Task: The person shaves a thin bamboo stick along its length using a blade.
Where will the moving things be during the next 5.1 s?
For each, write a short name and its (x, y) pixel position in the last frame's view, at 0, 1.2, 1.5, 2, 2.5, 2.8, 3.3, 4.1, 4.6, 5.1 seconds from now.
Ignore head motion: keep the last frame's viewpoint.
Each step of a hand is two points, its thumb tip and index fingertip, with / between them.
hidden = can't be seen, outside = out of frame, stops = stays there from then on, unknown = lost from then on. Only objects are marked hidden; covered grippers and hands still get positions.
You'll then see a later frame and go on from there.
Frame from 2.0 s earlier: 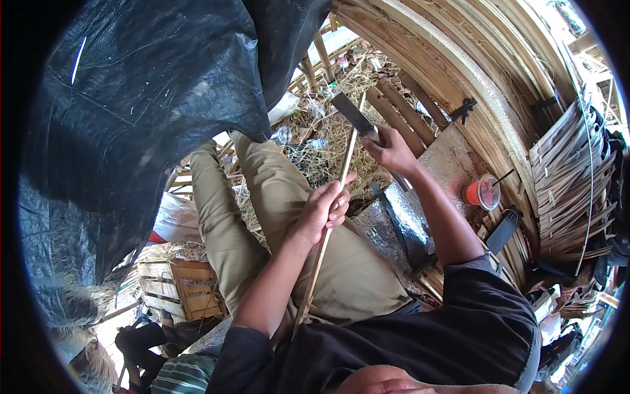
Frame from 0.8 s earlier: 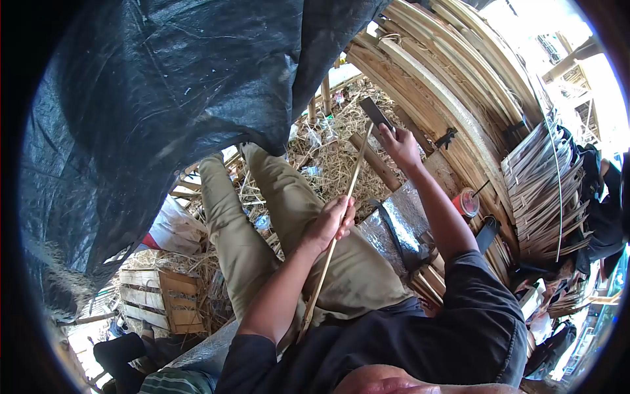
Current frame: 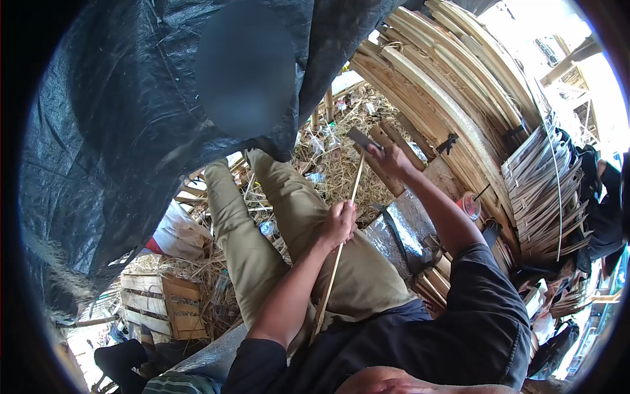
thin bamboo stick: (343, 241) (340, 241) (339, 241) (335, 253) (336, 254) (336, 253) (337, 251) (330, 260) (333, 258) (336, 255)
broad steel blade: (367, 143) (366, 151) (355, 159) (355, 161) (351, 162) (351, 170) (350, 175) (344, 180) (344, 167) (376, 139)
left hand: (352, 201)/(354, 212) (347, 206)/(350, 218) (347, 206)/(350, 217) (345, 209)/(348, 221) (344, 209)/(348, 218) (345, 209)/(348, 220) (347, 212)/(349, 223) (343, 216)/(345, 225) (342, 213)/(349, 225) (350, 219)/(353, 231)
right hand: (369, 147)/(383, 163) (368, 158)/(381, 175) (362, 165)/(376, 183) (359, 170)/(373, 183) (357, 171)/(374, 188) (356, 179)/(371, 192) (357, 179)/(374, 196) (354, 186)/(368, 204) (344, 191)/(358, 197) (377, 147)/(387, 159)

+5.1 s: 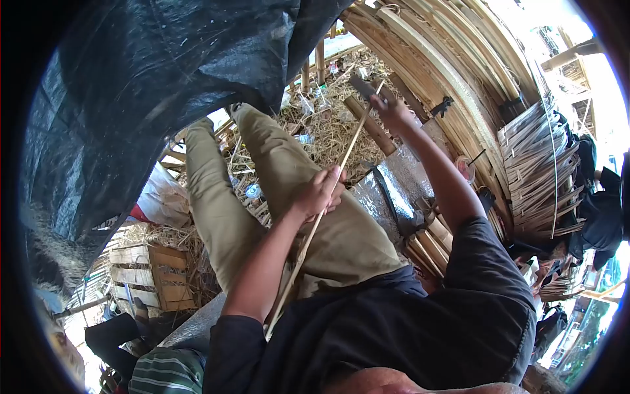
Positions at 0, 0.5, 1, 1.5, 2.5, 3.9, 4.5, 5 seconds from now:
thin bamboo stick: (322, 209) (317, 194) (321, 191) (319, 200) (313, 215) (317, 209) (312, 201) (315, 198)
broad steel blade: (367, 92) (347, 112) (342, 116) (347, 123) (326, 138) (361, 105) (361, 110) (369, 116)
left hand: (338, 169)/(341, 183) (336, 180)/(329, 177) (337, 183)/(329, 181) (337, 186)/(331, 184) (333, 187)/(329, 185) (332, 173)/(338, 185) (331, 168)/(331, 183) (332, 170)/(330, 186)
right hand: (369, 99)/(379, 113) (356, 116)/(372, 134) (351, 122)/(368, 137) (351, 127)/(372, 147) (336, 142)/(356, 156) (362, 114)/(373, 133) (366, 116)/(381, 138) (371, 120)/(387, 133)

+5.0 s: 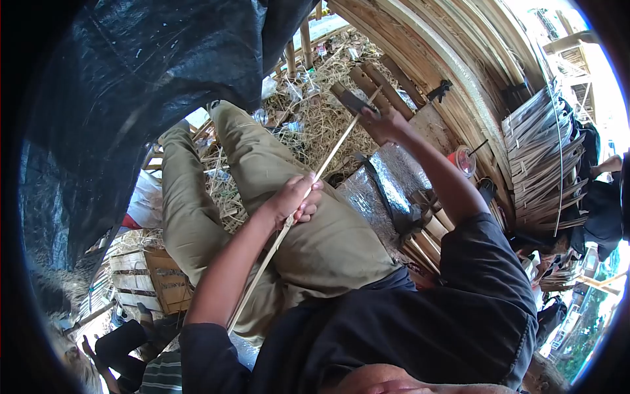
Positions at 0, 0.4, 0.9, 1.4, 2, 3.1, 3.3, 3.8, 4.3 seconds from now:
thin bamboo stick: (299, 205) (298, 210) (299, 213) (300, 214) (301, 215) (305, 219) (308, 213) (299, 211) (296, 208)
broad steel blade: (358, 105) (356, 108) (352, 113) (357, 108) (364, 108) (368, 113) (362, 111) (362, 105) (359, 98)
left hand: (316, 173)/(315, 191) (317, 175)/(316, 193) (319, 174)/(318, 193) (320, 177)/(320, 195) (321, 177)/(320, 194) (323, 183)/(322, 201) (324, 178)/(324, 195) (315, 175)/(315, 192) (312, 173)/(312, 191)
right hand: (360, 109)/(378, 123) (362, 113)/(378, 136) (361, 116)/(373, 140) (362, 112)/(374, 133) (369, 110)/(382, 130) (372, 123)/(384, 146) (371, 114)/(381, 135) (367, 109)/(377, 137) (369, 98)/(374, 122)

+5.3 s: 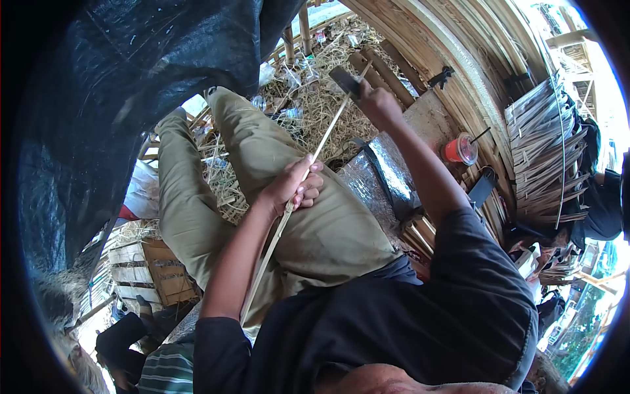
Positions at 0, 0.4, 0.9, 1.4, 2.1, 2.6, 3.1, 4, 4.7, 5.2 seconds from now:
left hand: (313, 154)/(314, 172) (312, 155)/(314, 171) (307, 157)/(309, 175) (302, 164)/(305, 183) (314, 160)/(314, 179) (317, 156)/(317, 174) stops
right hand: (361, 83)/(368, 108) (368, 77)/(376, 102) (360, 74)/(372, 99) (362, 84)/(375, 107) (357, 85)/(375, 106) (360, 83)/(374, 103) (362, 92)/(380, 115) (356, 95)/(369, 113) (357, 89)/(370, 109) (354, 94)/(365, 118)

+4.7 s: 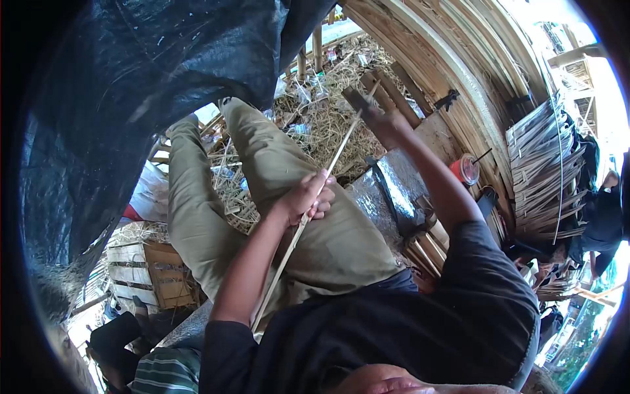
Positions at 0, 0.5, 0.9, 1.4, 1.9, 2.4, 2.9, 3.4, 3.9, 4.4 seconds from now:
broad steel blade: (361, 104) (360, 110) (344, 123) (336, 129) (333, 129) (362, 105) (362, 117) (356, 119) (377, 105) (387, 127)
left hand: (326, 170)/(328, 187) (329, 174)/(330, 190) (328, 176)/(328, 191) (328, 171)/(330, 186) (326, 170)/(327, 185) (326, 171)/(338, 187) (326, 172)/(340, 171) (327, 171)/(342, 168) (311, 169)/(324, 171) (318, 175)/(328, 170)
right hand: (368, 109)/(379, 129) (366, 114)/(374, 138) (361, 123)/(370, 147) (348, 132)/(362, 155) (352, 129)/(356, 153) (365, 115)/(375, 142) (370, 120)/(378, 140) (365, 125)/(380, 156) (390, 111)/(394, 151) (394, 132)/(395, 153)

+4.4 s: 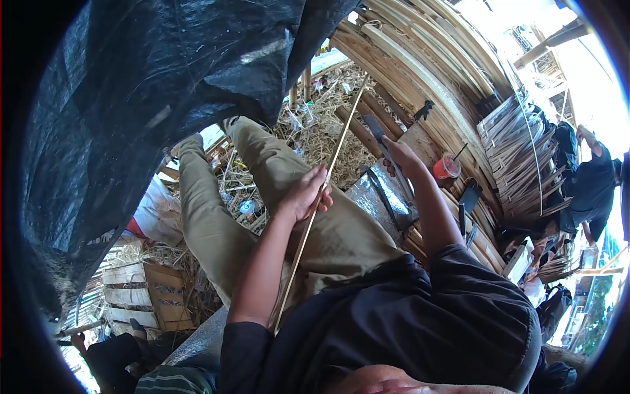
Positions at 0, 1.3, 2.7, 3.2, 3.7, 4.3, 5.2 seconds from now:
thin bamboo stick: (317, 203) (326, 196) (322, 203) (324, 203) (326, 198) (329, 191) (326, 200)
broad steel blade: (377, 133) (355, 122) (341, 132) (381, 118) (364, 111) (353, 124) (357, 125)
left hand: (325, 171)/(332, 169) (333, 170)/(342, 179) (332, 168)/(341, 176) (333, 172)/(337, 185) (339, 171)/(347, 173) stops
right hand: (383, 136)/(385, 154) (364, 126)/(372, 146) (354, 131)/(363, 158) (389, 117)/(391, 139) (369, 114)/(377, 132) (362, 125)/(372, 144) (366, 129)/(375, 152)

